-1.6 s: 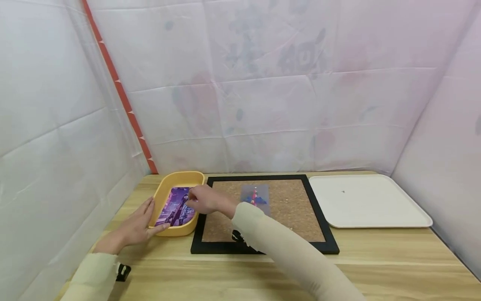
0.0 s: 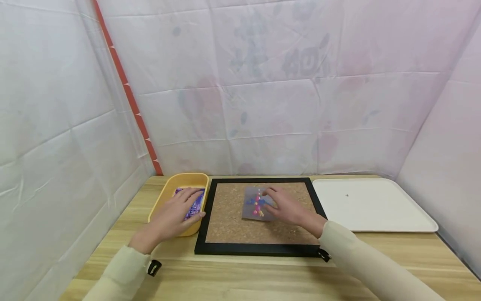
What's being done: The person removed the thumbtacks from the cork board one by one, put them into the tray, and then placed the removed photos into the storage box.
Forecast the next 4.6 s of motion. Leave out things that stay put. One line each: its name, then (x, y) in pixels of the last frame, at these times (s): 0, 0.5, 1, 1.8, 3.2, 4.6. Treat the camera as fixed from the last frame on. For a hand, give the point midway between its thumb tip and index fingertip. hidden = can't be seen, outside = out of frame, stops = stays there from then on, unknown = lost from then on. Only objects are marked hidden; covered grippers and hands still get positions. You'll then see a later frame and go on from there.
left hand: (207, 205) (230, 204) (248, 202) (254, 203) unknown
right hand: (267, 203) (277, 198) (281, 193) (278, 185) (265, 188) (264, 192)

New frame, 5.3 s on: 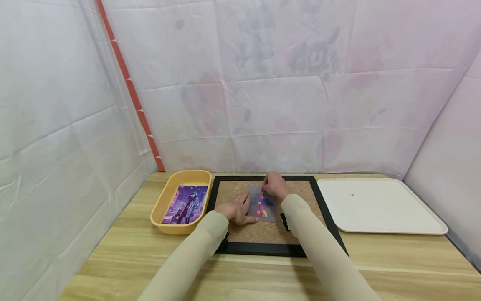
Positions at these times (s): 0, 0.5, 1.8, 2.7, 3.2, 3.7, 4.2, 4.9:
small metal thumbtack: (262, 189) (262, 189) (262, 188) (262, 189) (262, 188) (262, 187) (266, 184) (275, 179)
right hand: (268, 191) (268, 190) (269, 188) (268, 189) (268, 188) (269, 188) (271, 183) (281, 180)

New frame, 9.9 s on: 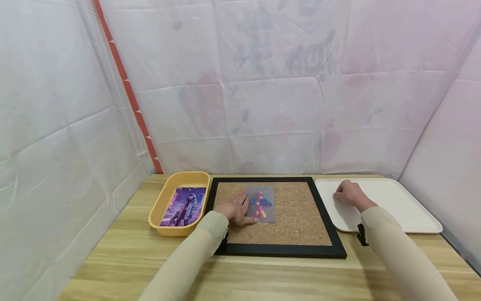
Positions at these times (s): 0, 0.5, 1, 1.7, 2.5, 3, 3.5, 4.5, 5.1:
right hand: (344, 197) (343, 198) (340, 193) (308, 186) (282, 196) (278, 207) (277, 207) (279, 206) (279, 202)

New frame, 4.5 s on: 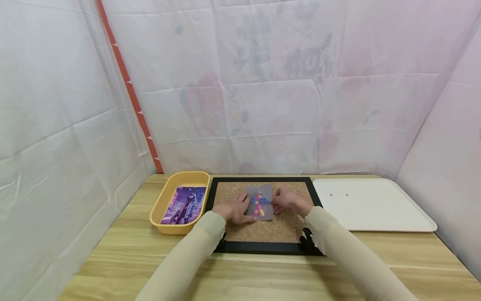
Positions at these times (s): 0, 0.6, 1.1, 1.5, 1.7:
gray photo with a pink and blue figure: (259, 203) (259, 199) (261, 196) (264, 190) (265, 190)
left hand: (258, 208) (254, 206) (246, 208) (236, 205) (226, 204)
right hand: (277, 206) (277, 202) (279, 198) (281, 193) (281, 192)

